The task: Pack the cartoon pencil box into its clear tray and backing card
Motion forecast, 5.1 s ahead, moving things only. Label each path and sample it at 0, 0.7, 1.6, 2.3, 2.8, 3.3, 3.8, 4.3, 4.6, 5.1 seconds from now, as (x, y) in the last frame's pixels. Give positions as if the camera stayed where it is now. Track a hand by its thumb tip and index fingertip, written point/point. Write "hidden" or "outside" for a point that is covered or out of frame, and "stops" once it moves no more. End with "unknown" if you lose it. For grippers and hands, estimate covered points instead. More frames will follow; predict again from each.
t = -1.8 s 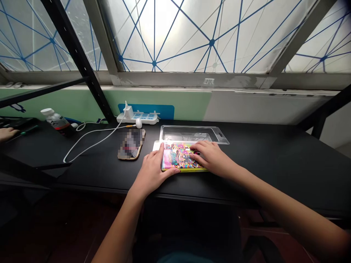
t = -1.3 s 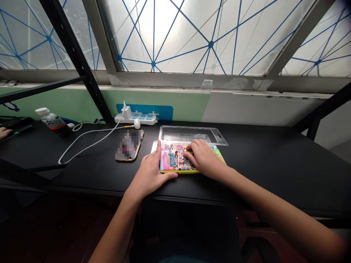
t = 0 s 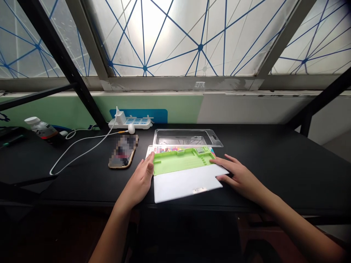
cartoon pencil box: (185, 163) (188, 148) (185, 139) (177, 138) (175, 136) (171, 138) (170, 141) (169, 140) (169, 140) (165, 141)
clear plastic tray: (186, 138) (186, 138) (186, 138) (180, 139) (178, 137) (174, 139) (173, 142) (173, 141) (172, 142) (169, 142)
colorful printed backing card: (181, 150) (181, 150) (181, 150) (188, 162) (191, 167) (216, 161) (220, 167) (218, 166) (219, 166) (234, 153)
left hand: (153, 162)/(155, 153) (172, 159)/(161, 132) (175, 145)/(170, 131) (175, 151)/(172, 136) (175, 149)/(171, 140) (174, 145)/(172, 136) (177, 143)/(172, 135) (167, 146)/(163, 135) (173, 145)/(167, 139) (171, 142)/(170, 135)
right hand: (215, 174)/(209, 162) (215, 157)/(214, 138) (201, 154)/(197, 144) (191, 163)/(190, 156) (194, 154)/(202, 154) (216, 146)/(222, 147) (204, 148)/(209, 153) (206, 148)/(209, 153) (207, 147)/(214, 151) (219, 138)/(231, 143)

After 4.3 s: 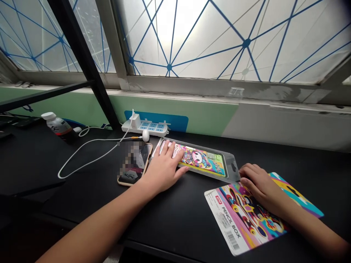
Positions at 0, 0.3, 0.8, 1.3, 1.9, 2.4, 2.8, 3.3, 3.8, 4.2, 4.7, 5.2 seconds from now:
cartoon pencil box: (191, 159) (190, 159) (185, 158) (186, 159) (187, 161) (189, 162) (189, 162) (190, 162) (192, 163) (202, 172) (185, 170) hidden
clear plastic tray: (195, 160) (193, 160) (190, 159) (191, 160) (194, 162) (196, 163) (196, 164) (197, 164) (198, 165) (210, 174) (188, 173) hidden
colorful printed backing card: (261, 211) (264, 212) (286, 197) (261, 183) (259, 180) (265, 178) (269, 177) (276, 180) (268, 183) (260, 187) (236, 179) (215, 175)
left hand: (189, 167)/(183, 150) (196, 167)/(186, 155) (193, 163)/(191, 151) (194, 164)/(193, 152) (197, 168)/(195, 155) (197, 169)/(197, 156) (198, 169)/(198, 156) (198, 170)/(198, 156) (204, 173)/(202, 158) (201, 160)/(203, 155) (190, 148)/(192, 146) (189, 153)/(189, 146)
right hand: (239, 176)/(241, 183) (242, 176)/(250, 183) (259, 166)/(276, 175) (239, 158)/(253, 169) (227, 160)/(228, 159) (233, 159)/(233, 159) (237, 159)/(237, 159) (239, 159)/(239, 160) (230, 160)/(232, 161) (224, 163)/(223, 157) (200, 172)/(198, 151) (215, 168)/(213, 154)

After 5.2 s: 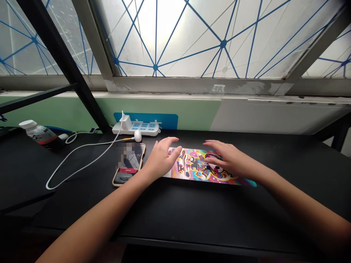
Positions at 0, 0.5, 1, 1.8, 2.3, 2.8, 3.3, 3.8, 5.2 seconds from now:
colorful printed backing card: (206, 166) (205, 167) (210, 166) (216, 167) (217, 167) (218, 167) (214, 166) (212, 167) (200, 180)
left hand: (180, 148)/(180, 142) (178, 143)/(180, 144) (166, 135)/(171, 137) (174, 152)/(173, 132) (174, 154)/(173, 144) (171, 151)/(173, 143) (171, 149)/(173, 143) (182, 157)/(182, 147) (190, 173)/(189, 156)
right hand: (204, 160)/(202, 147) (211, 167)/(208, 152) (219, 165)/(211, 150) (226, 163)/(217, 149) (206, 187)/(193, 163) (201, 191)/(191, 162) (195, 193)/(188, 162) (206, 163)/(205, 149) (211, 180)/(206, 157)

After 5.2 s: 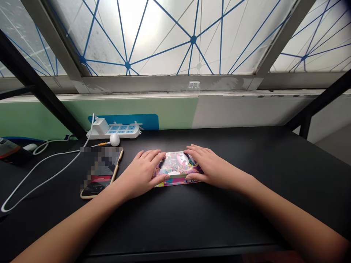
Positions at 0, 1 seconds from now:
colorful printed backing card: (177, 180) (177, 163)

